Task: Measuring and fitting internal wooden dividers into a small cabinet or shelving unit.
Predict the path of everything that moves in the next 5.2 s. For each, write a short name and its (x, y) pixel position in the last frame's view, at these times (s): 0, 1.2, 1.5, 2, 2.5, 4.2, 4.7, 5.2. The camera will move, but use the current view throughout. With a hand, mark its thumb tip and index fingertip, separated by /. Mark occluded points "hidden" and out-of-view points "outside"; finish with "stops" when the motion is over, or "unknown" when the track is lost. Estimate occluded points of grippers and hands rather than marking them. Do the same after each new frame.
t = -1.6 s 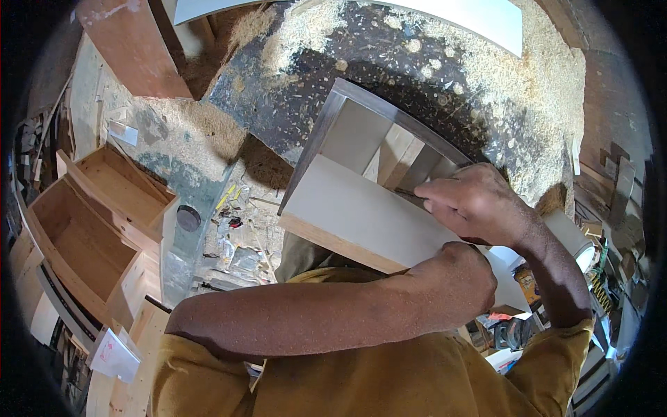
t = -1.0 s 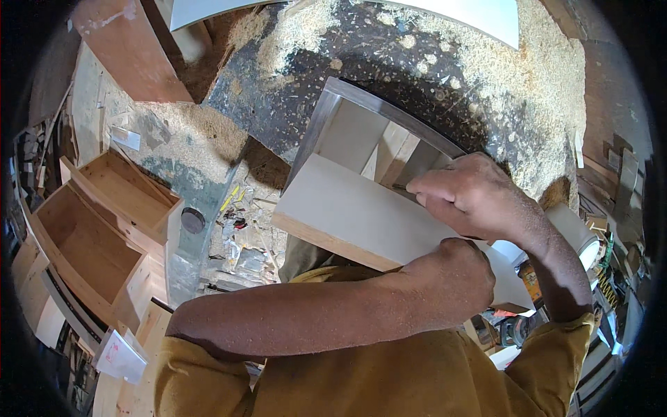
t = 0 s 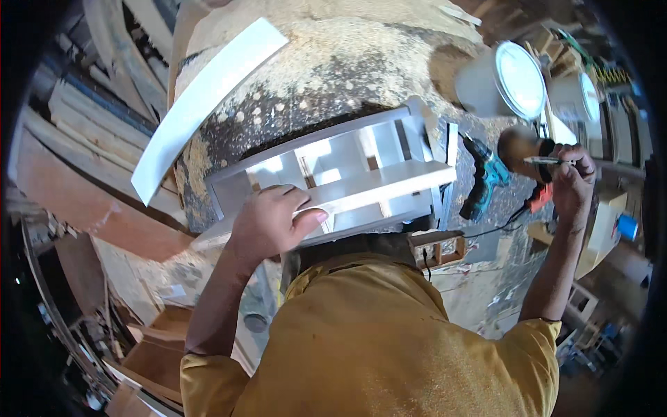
long white notched board: (339, 200) (348, 181) (347, 181) (346, 184) (325, 171) (292, 285) (298, 274) (254, 103)
dark pencil: (548, 161) (447, 310) (442, 308) (436, 299) (429, 283) hidden hidden hidden
left hand: (324, 218)/(307, 202) (287, 224)/(281, 184) (284, 225)/(278, 186) (283, 226)/(276, 193) (268, 202)/(261, 191) (265, 259)/(269, 260) (239, 326)/(263, 273) (186, 181)/(189, 156)
right hand: (564, 168)/(562, 158) (442, 302)/(436, 305) (440, 300)/(433, 304) (439, 289)/(431, 295) (450, 275)/(441, 279) (366, 286)/(403, 242) (359, 254)/(375, 225) (472, 187)/(474, 172)

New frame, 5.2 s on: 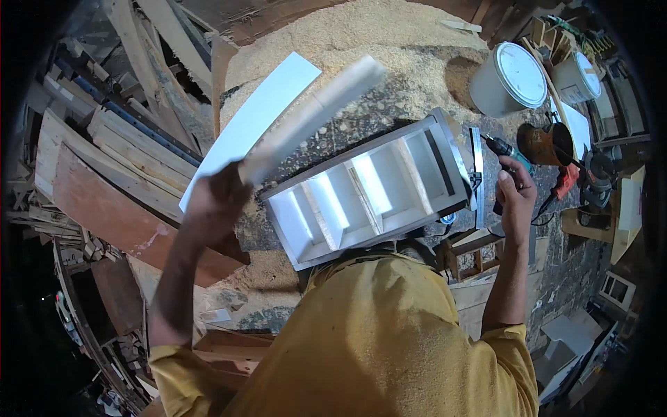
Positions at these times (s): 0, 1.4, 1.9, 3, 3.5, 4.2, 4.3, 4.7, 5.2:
long white notched board: (307, 120) (341, 110) (337, 112) (338, 111) (333, 114) (319, 124) stops
left hand: (250, 187)/(252, 167) (302, 144)/(297, 132) (297, 145)/(291, 129) (298, 148)/(293, 129) (291, 153)/(285, 131) (350, 238)/(339, 209) (365, 249)/(358, 217) (389, 245)/(387, 207) (389, 236)/(382, 202)
right hand: (498, 173)/(498, 160) (469, 220)/(470, 213) (463, 237)/(465, 230) (463, 231)/(465, 224) (451, 219)/(455, 210) (420, 195)/(435, 188) (422, 191)/(437, 187) (418, 194)/(429, 190) (414, 191)/(425, 184)

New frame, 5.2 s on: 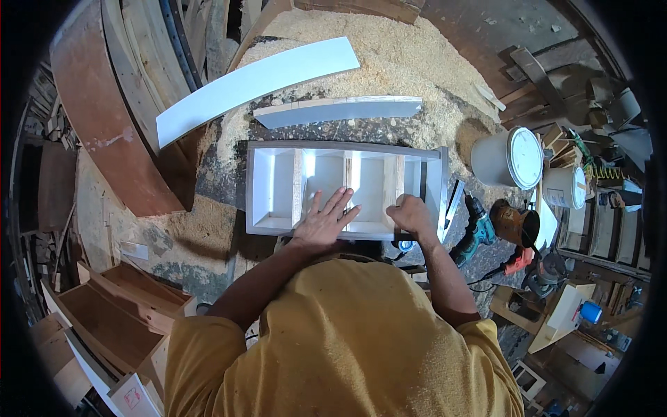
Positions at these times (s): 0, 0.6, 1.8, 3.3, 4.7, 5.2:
small white divider panel: (393, 183) (393, 184) (393, 183) (387, 184) (353, 170) (326, 189)
metal combination square: (453, 205) (453, 205) (453, 205) (453, 205) (453, 205) (454, 224)
left hand: (349, 239)/(357, 205) (349, 240)/(359, 206) (347, 236)/(358, 207) (388, 214)/(389, 213) (336, 168)/(343, 175) (310, 211)/(311, 213)
right hand: (390, 209)/(400, 208) (393, 208)/(401, 211) (389, 206)/(400, 208) (376, 239)/(395, 208) (427, 251)/(421, 256) (432, 250)/(428, 252)

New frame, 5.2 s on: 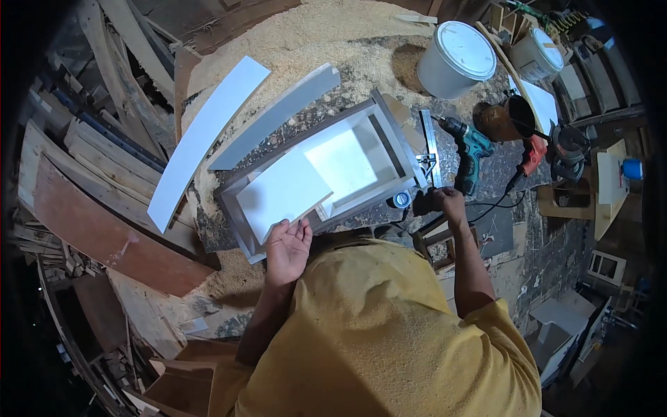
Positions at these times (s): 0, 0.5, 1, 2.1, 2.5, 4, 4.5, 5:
small white divider panel: (283, 195) (294, 197) (295, 197) (306, 198) (305, 195) stops
metal combination square: (430, 156) (429, 151) (430, 171) (337, 253) (331, 243) (333, 239) (333, 240) (328, 236)
left hand: (284, 221)/(286, 221) (303, 226)/(310, 222) (320, 239)/(313, 232) (315, 247)/(294, 204) (312, 251)/(312, 216) stops
right hand: (437, 191)/(435, 194) (431, 177)/(439, 171) (445, 185)/(445, 185) (344, 248)/(341, 246) (337, 241)/(335, 239) (340, 242)/(335, 241) (340, 243)/(334, 241) (380, 209)/(371, 222)

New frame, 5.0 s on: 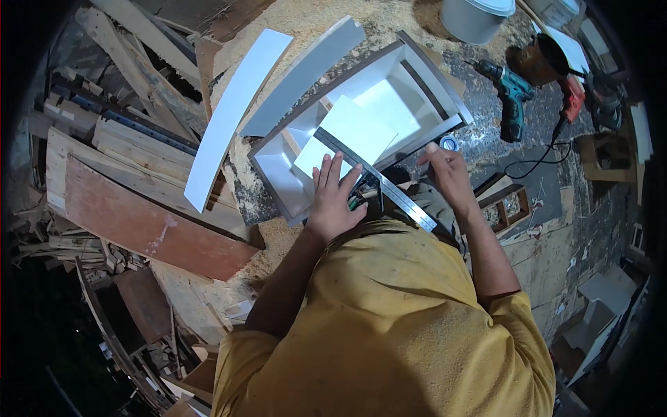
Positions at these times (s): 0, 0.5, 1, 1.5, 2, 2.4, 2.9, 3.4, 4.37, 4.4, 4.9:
dark pencil: hidden (386, 157) (373, 154) (362, 144) (359, 143) (405, 178) (405, 197) (401, 197) hidden hidden hidden
left hand: (362, 205)/(358, 165) (367, 206)/(362, 167) (369, 206)/(364, 170) (370, 206)/(363, 177) (370, 207)/(364, 174) (369, 206)/(365, 167) (360, 218)/(347, 171) (357, 214)/(347, 170) (352, 208)/(347, 168) stops
right hand: (428, 147)/(420, 166) (381, 161)/(377, 153) (368, 156)/(366, 150) (359, 148)/(358, 143) (356, 146)/(356, 139) (405, 183)/(408, 182) (390, 201)/(386, 203) (387, 199)/(383, 205) stops

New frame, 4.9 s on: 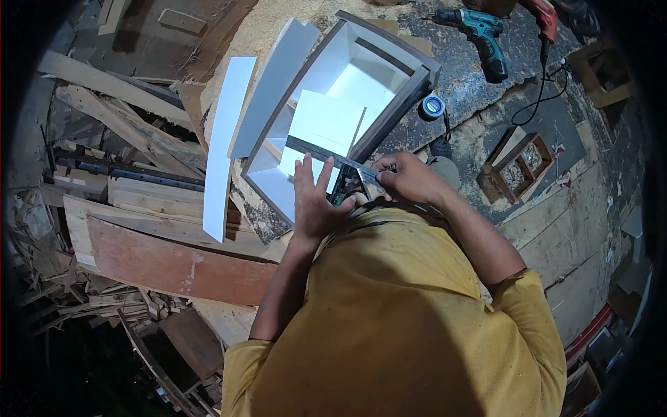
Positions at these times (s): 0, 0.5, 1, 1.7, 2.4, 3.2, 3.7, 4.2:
small white divider panel: (323, 138) (323, 134) (320, 134) (323, 136) (326, 136) (317, 155) (309, 162) (325, 100)
metal combination square: (353, 168) (354, 167) (351, 161) (352, 159) (366, 158) (462, 54) (445, 60) (446, 59)
left hand: (349, 198)/(330, 158) (351, 199)/(332, 159) (358, 198)/(338, 160) (363, 198)/(345, 168) (348, 188)/(320, 156) (304, 152)/(304, 158) (286, 173)/(291, 175) (322, 104)/(317, 121)
right hand: (381, 177)/(375, 183) (381, 166)/(378, 170) (346, 146)/(343, 141) (341, 149)/(339, 143) (403, 171)/(399, 171) (482, 72)/(477, 65) (472, 80)/(464, 75) (476, 78)/(472, 72)

